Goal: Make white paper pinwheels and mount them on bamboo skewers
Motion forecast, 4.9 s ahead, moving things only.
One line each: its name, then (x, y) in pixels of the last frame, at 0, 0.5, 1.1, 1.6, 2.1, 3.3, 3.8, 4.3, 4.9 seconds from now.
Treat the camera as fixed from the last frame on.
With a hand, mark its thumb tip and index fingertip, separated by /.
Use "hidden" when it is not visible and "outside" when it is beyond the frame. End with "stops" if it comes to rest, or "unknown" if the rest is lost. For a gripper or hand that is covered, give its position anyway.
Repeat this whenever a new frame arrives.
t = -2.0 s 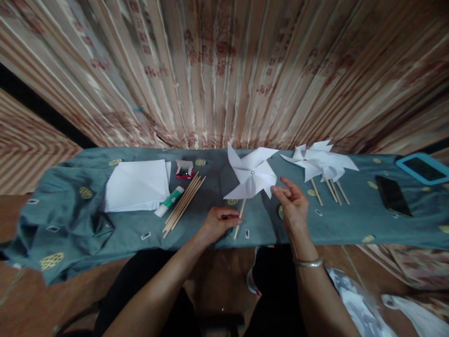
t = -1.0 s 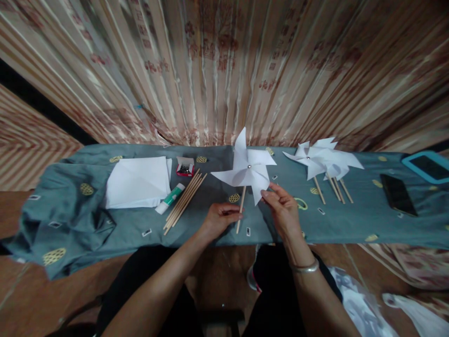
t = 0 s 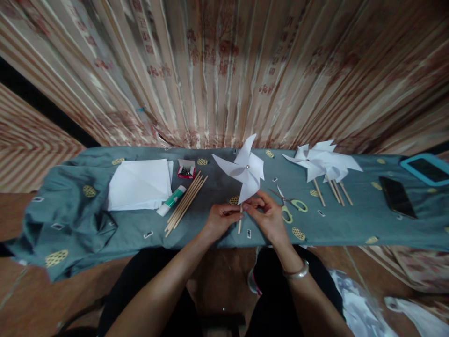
white paper pinwheel on a bamboo skewer: (246, 169) (254, 166) (303, 156) (299, 161) stops
square sheet of white paper: (140, 184) (140, 184) (140, 184) (140, 184) (140, 184) (140, 184) (141, 186) (132, 179) (236, 182)
left hand: (244, 216)/(245, 212) (247, 216)/(246, 210) (245, 217)/(246, 212) (246, 219)/(247, 214) (242, 219)/(246, 217) (239, 232)/(240, 221) (250, 254)/(252, 240) unknown
right hand: (242, 205)/(248, 194) (248, 203)/(255, 192) (310, 180)/(318, 173) (307, 183)/(315, 177) (267, 185)/(264, 181) (132, 206)/(132, 200) (140, 198)/(148, 201) (133, 181)/(153, 191) (254, 208)/(245, 198)

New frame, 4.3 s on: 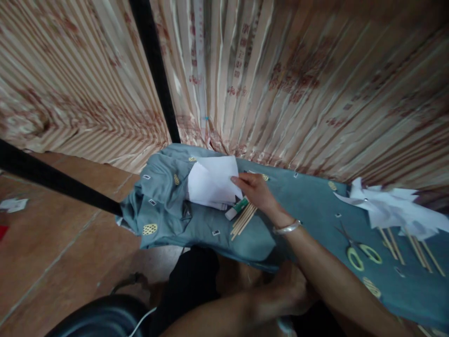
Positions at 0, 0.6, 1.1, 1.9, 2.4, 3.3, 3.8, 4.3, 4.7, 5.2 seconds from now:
square sheet of white paper: (220, 176) (317, 205) (306, 233) (298, 229) (299, 229) (298, 229) (297, 228) (296, 228) (300, 232) (302, 232)
right hand: (231, 179)/(237, 192) (340, 238)/(328, 224) (328, 247)/(320, 235) (319, 237)/(315, 227) (319, 236)/(315, 227) (313, 240)/(314, 225) (306, 243)/(305, 229) (306, 243)/(302, 230) (327, 253)/(324, 237) (341, 268)/(329, 246)

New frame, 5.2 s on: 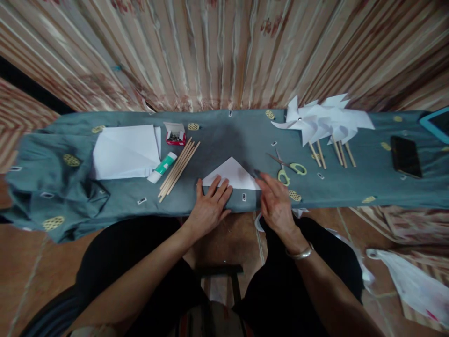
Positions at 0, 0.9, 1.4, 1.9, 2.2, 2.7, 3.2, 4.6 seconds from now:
square sheet of white paper: (231, 175) (231, 177) (230, 176) (233, 173) (237, 168) (236, 170) (241, 173) (229, 180)
left hand: (228, 209)/(232, 188) (202, 209)/(200, 188) (213, 187)/(213, 168) (211, 183)/(215, 159) (215, 179)/(224, 174) (224, 178)/(230, 178) (217, 188)/(226, 184) (215, 186)/(217, 184)
right hand: (263, 193)/(253, 179) (254, 188)/(256, 172) (248, 188)/(253, 171) (249, 187)/(252, 171) (251, 187)/(250, 182) (252, 186)/(244, 188) (259, 193)/(250, 184) (246, 178)/(242, 175)

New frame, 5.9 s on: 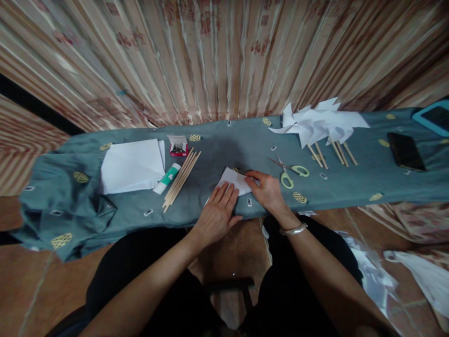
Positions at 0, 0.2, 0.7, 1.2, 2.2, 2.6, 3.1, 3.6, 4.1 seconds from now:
square sheet of white paper: (232, 182) (232, 181) (232, 182) (234, 183) (234, 188) (231, 189) (241, 196) (242, 183) (247, 175)
right hand: (247, 178)/(243, 175) (247, 177)/(243, 176) (239, 190)/(242, 176) (250, 188)/(251, 173) (274, 186)/(267, 173) (252, 191)/(249, 186) (265, 185)/(262, 184) (248, 188)/(244, 185) (257, 183)/(251, 183)

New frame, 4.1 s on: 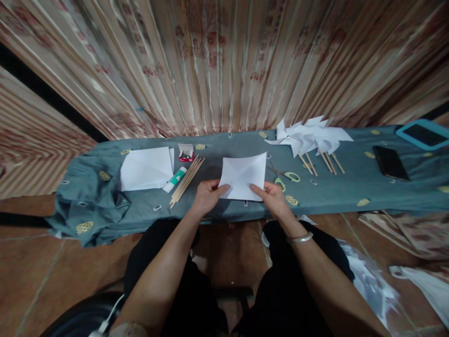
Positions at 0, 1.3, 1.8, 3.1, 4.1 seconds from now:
square sheet of white paper: (243, 177) (224, 161) (219, 155) (206, 152) (221, 160)
green-handled scissors: (280, 174) (275, 185) (259, 191) (248, 193) (242, 199)
left hand: (230, 186)/(229, 186) (209, 167)/(206, 163) (205, 165)/(203, 161) (195, 165)/(192, 162) (207, 169)/(205, 164)
right hand: (251, 184)/(247, 185) (280, 192)/(278, 184) (265, 198)/(261, 188) (250, 199)/(242, 194) (244, 207)/(234, 200)

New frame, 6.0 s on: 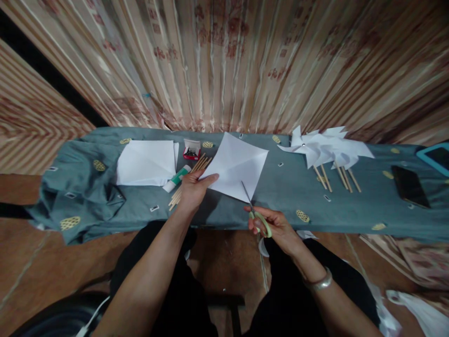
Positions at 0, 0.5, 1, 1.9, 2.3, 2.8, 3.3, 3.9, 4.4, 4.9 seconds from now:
square sheet of white paper: (236, 167) (236, 169) (238, 169) (242, 174) (241, 171) (241, 172) (243, 173) (241, 171) (232, 174) (244, 208)
green-handled scissors: (253, 211) (252, 212) (252, 211) (254, 209) (255, 209) (255, 208) (256, 209) (256, 208) (302, 196) (274, 195)
left hand: (219, 175)/(216, 173) (220, 176)/(216, 173) (220, 177)/(217, 173) (223, 180)/(220, 174) (224, 180)/(221, 176) (224, 180)/(220, 178) (224, 181)/(220, 181) (224, 180)/(221, 179) (217, 181)/(213, 178) (230, 203)/(228, 201)
right hand: (251, 221)/(242, 210) (250, 222)/(241, 210) (250, 221)/(243, 211) (249, 219)/(245, 217) (251, 218)/(247, 215) (250, 217)/(244, 204) (251, 217)/(246, 208) (250, 218)/(246, 208) (291, 206)/(287, 194) (268, 204)/(270, 187)

